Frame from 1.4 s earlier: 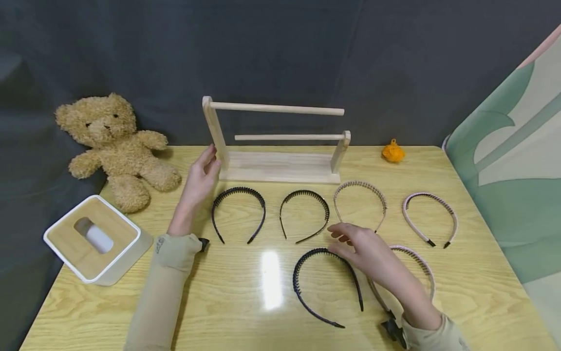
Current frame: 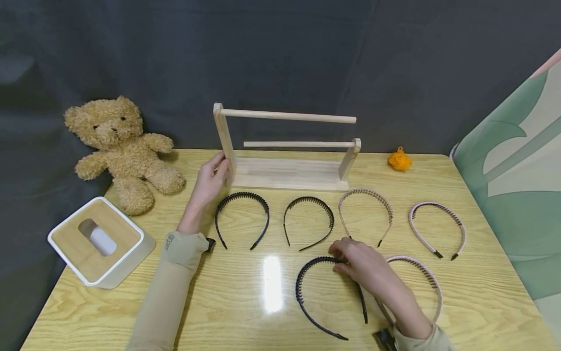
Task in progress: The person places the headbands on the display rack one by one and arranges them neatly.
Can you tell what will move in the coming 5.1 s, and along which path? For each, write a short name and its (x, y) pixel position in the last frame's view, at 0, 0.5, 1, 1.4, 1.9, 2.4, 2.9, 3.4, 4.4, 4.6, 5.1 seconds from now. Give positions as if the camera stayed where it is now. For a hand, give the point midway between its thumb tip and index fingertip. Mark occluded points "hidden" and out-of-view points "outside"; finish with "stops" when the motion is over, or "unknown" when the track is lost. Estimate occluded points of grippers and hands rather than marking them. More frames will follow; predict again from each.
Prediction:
navy blue toothed headband: (316, 260) (316, 261) (316, 260) (318, 258) (321, 257) (320, 253) (324, 243) (325, 236) (332, 224) (333, 223) (338, 210)
right hand: (337, 263) (337, 262) (336, 264) (339, 263) (340, 262) (342, 256) (347, 246) (353, 240) (362, 239) (364, 238) (367, 232)

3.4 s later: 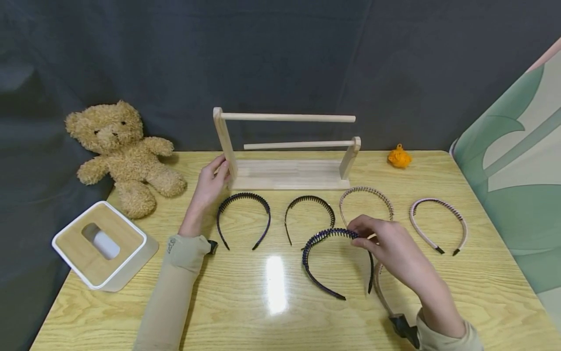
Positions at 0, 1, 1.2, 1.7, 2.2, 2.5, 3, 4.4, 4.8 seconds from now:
navy blue toothed headband: (326, 234) (333, 223) (334, 221) (338, 208) (348, 189) (353, 176) (359, 159) (378, 112) (374, 101)
right hand: (354, 237) (363, 236) (365, 235) (369, 229) (375, 220) (382, 210) (386, 196) (391, 154) (384, 143)

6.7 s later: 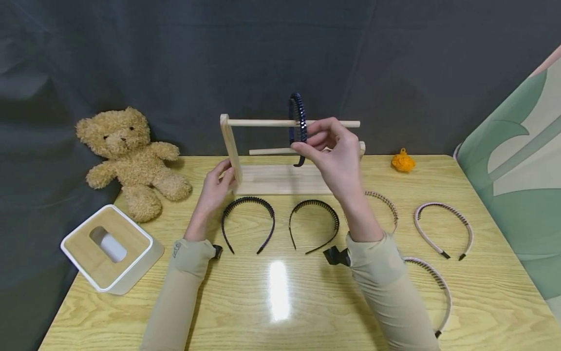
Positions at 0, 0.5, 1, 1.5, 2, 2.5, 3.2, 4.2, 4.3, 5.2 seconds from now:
navy blue toothed headband: (298, 99) (279, 102) (262, 107) (245, 112) (243, 111) (243, 113) (242, 118) stops
right hand: (306, 139) (288, 142) (270, 144) (253, 145) (246, 142) (245, 142) (250, 143) (283, 154) (291, 156) (356, 190)

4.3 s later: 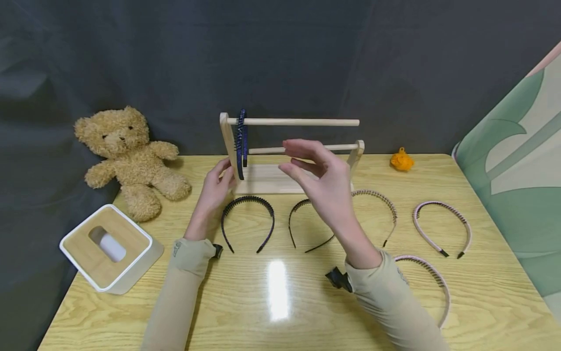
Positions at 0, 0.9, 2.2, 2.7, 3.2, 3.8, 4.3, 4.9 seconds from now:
pink toothed headband: (415, 259) (415, 259) (415, 259) (415, 259) (414, 257) (413, 258) (414, 255) (417, 247)
right hand: (290, 155) (355, 189) (414, 245) (424, 259) (428, 265) (431, 266) (434, 265) (438, 257)

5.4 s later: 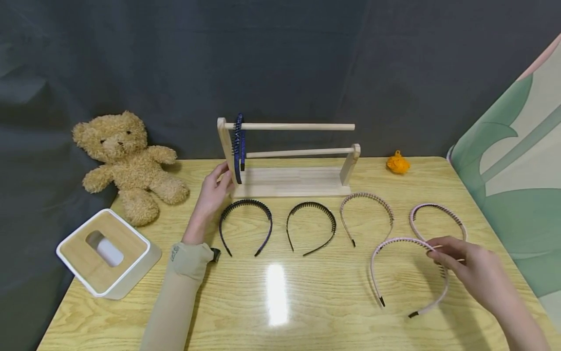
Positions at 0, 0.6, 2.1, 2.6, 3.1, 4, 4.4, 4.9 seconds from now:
pink toothed headband: (407, 240) (400, 228) (378, 174) (375, 159) (378, 147) (378, 123) (373, 117) (364, 110)
right hand: (435, 252) (432, 240) (403, 198) (400, 185) (399, 173) (395, 151) (390, 144) (380, 137)

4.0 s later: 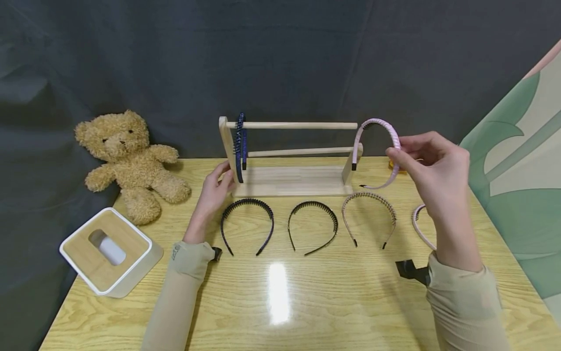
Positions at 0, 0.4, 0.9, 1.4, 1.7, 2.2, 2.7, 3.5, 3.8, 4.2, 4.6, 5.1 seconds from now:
pink toothed headband: (380, 122) (375, 116) (366, 109) (352, 101) (340, 101) (324, 100) (305, 97) (275, 101) (267, 105) (262, 111) (259, 115) (257, 116)
right hand: (398, 150) (392, 143) (383, 136) (367, 129) (354, 128) (338, 127) (319, 125) (287, 128) (277, 131) (269, 135) (265, 136) (263, 135)

